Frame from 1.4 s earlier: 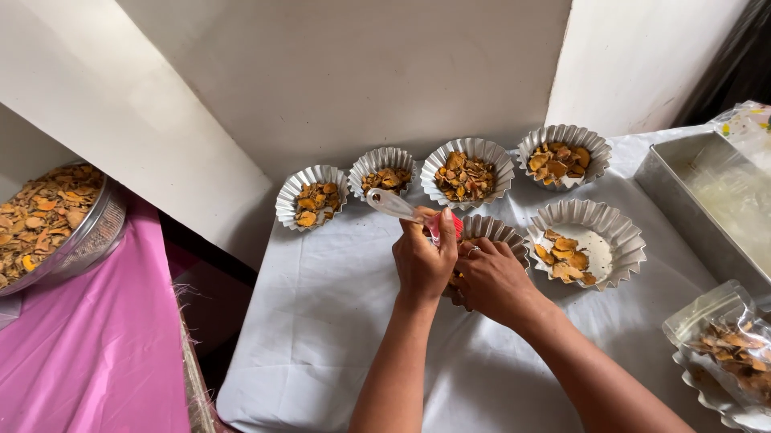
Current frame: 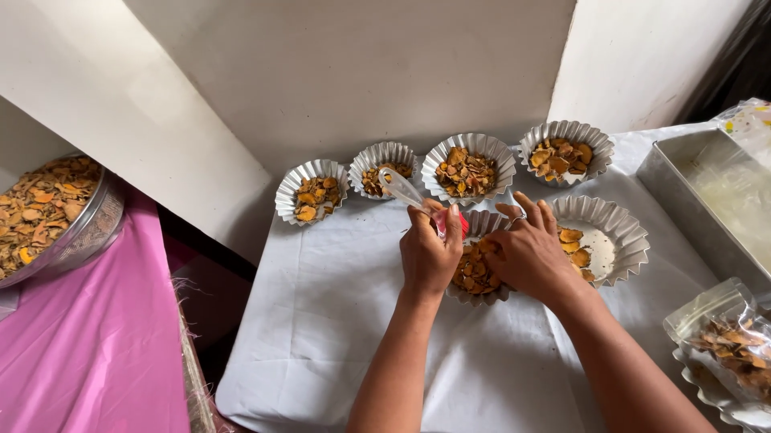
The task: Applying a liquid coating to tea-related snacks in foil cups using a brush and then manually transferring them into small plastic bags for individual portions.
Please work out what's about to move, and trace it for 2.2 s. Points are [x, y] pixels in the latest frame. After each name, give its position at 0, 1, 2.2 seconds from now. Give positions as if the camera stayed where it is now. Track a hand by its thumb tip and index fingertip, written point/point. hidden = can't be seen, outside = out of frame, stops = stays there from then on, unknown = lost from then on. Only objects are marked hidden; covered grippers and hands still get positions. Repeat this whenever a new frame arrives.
red silicone brush with clear handle: [423, 204] [406, 211] [404, 209]
right hand: [491, 258]/[489, 244] [528, 244]/[549, 232] [541, 221]/[556, 235]

